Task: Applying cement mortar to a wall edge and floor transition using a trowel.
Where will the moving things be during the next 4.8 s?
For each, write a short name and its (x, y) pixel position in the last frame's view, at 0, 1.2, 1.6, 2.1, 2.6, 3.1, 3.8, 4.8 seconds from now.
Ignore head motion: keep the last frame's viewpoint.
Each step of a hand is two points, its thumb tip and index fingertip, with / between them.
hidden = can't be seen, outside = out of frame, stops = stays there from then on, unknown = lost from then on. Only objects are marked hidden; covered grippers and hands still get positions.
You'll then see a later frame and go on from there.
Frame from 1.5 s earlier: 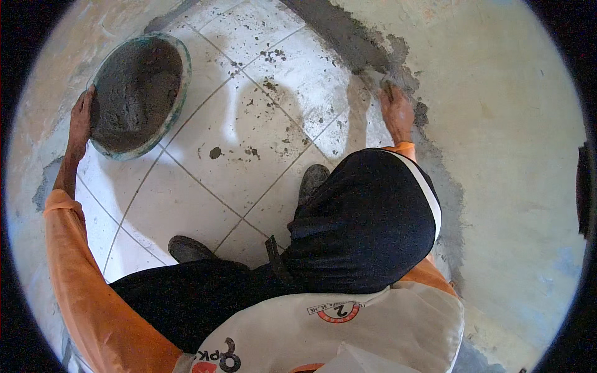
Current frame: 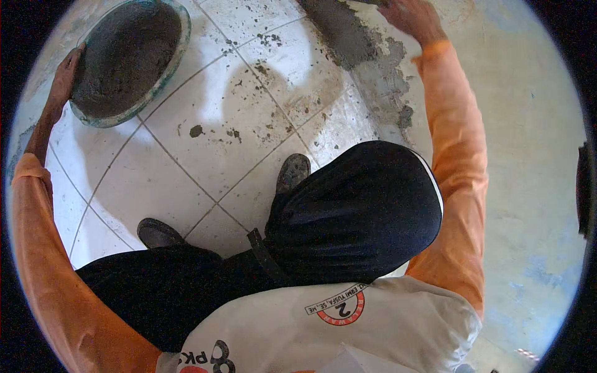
green bucket of mortar: (129, 60) hidden (122, 65) (126, 64) (121, 66) (125, 62) (124, 66) (250, 77)
metal trowel: (364, 2) (344, 70) (359, 61) (352, 56) (387, 49) (342, 56) (344, 61) (303, 78)
right hand: (381, 12)/(394, 6) (358, 100)/(365, 91) (367, 92)/(374, 85) (356, 86)/(364, 81) (383, 86)/(393, 80) (342, 88)/(350, 80) (357, 97)/(365, 90) (325, 112)/(328, 86)

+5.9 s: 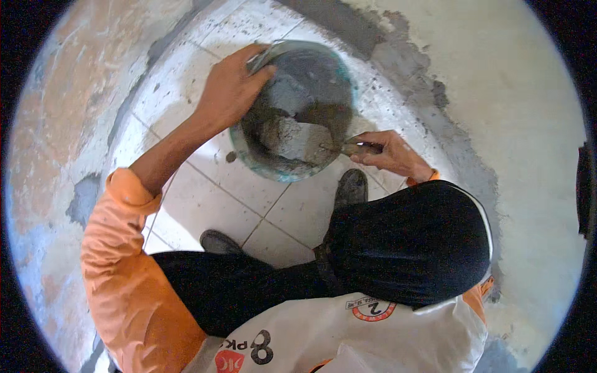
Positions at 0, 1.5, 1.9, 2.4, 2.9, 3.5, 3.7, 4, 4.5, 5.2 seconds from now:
green bucket of mortar: (293, 111) (224, 98) (159, 107) (157, 108) (163, 104) stops
metal trowel: (310, 143) (345, 101) (319, 164) (382, 108) (397, 74) (389, 71) (392, 67) (390, 65) (389, 68) (416, 50)
left hand: (277, 66)/(272, 48) (178, 73)/(178, 74) (120, 95)/(123, 100) (120, 94)/(122, 97) (121, 94)/(124, 94) (121, 94)/(124, 95) stops
right hand: (360, 162)/(355, 145) (380, 146)/(379, 131) (360, 175)/(357, 170) (390, 147)/(393, 145) (412, 108)/(419, 100) (402, 118)/(407, 107) (394, 107)/(398, 97) (399, 95)/(407, 89) (398, 108)/(405, 97) (415, 89)/(424, 86)

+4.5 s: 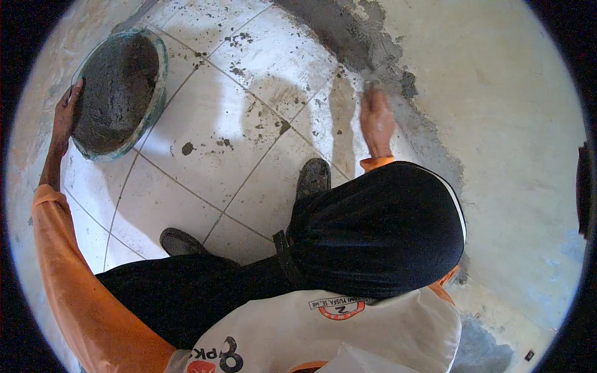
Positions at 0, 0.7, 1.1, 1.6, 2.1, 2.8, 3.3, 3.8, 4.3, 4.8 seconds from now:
metal trowel: (355, 55) (386, 39) (324, 53) (379, 34) (355, 71) (358, 58) (351, 56) (421, 48) (409, 48) (396, 48)
right hand: (362, 96)/(370, 85) (382, 77)/(391, 75) (337, 95)/(345, 81) (374, 72)/(384, 69) (363, 110)/(371, 100) (366, 112)/(375, 100) (359, 98)/(368, 86) (405, 86)/(413, 81) outside (422, 58)/(422, 49)

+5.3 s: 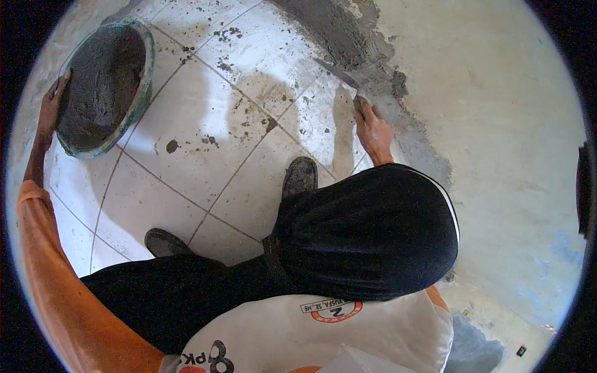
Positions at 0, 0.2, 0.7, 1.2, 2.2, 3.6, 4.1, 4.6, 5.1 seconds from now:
metal trowel: (342, 76) (348, 73) (354, 79) (337, 51) (359, 71) (363, 73) (356, 66) (346, 64) (382, 53)
right hand: (360, 114)/(365, 99) (355, 113)/(362, 100) (352, 116)/(360, 104) (343, 91)/(349, 80) (359, 109)/(367, 98) (370, 109)/(378, 99) (361, 104)/(369, 94) (352, 104)/(358, 92) (368, 94)/(380, 86)

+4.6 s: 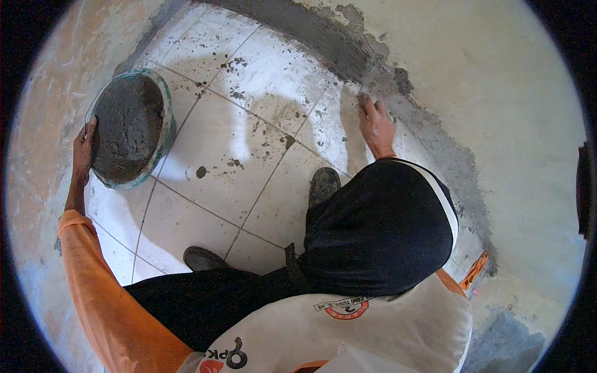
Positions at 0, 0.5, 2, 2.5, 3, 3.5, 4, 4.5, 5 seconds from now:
green bucket of mortar: (132, 128) (130, 129) (136, 126) (144, 127) (145, 119) (134, 127) stops
metal trowel: (350, 71) (379, 52) (303, 1) outside (361, 19) (389, 33) (378, 59) (380, 56) (307, 46)
left hand: (92, 120)/(96, 121) (92, 119)/(96, 121) (94, 118)/(100, 120) (97, 119)/(103, 115) (106, 100)/(110, 114) (93, 121)/(97, 123) (95, 114)/(98, 115) (94, 119)/(99, 121) (96, 118)/(100, 120)
right hand: (364, 109)/(367, 96) (375, 96)/(384, 86) (341, 21)/(344, 6) outside (395, 15)/(392, 5) (415, 67)/(417, 55) (401, 95)/(407, 84) (389, 100)/(396, 90) (322, 82)/(324, 70)

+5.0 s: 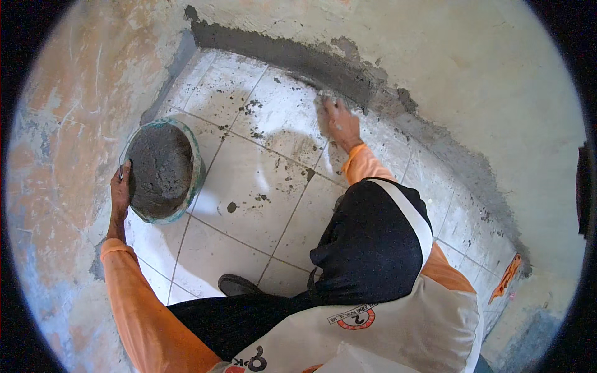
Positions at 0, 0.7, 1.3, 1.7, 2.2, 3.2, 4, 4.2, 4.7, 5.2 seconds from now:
metal trowel: (309, 82) (364, 103) (397, 92) (357, 98) (369, 108) (375, 100) (372, 80) (379, 88) (380, 97) (387, 89)
right hand: (328, 114)/(329, 102) (382, 135)/(385, 123) (406, 133)/(411, 122) (381, 129)/(383, 118) (388, 139)/(388, 127) (385, 137)/(390, 123) (387, 112)/(393, 100) (395, 126)/(398, 113) (396, 131)/(399, 118) (403, 123)/(408, 111)

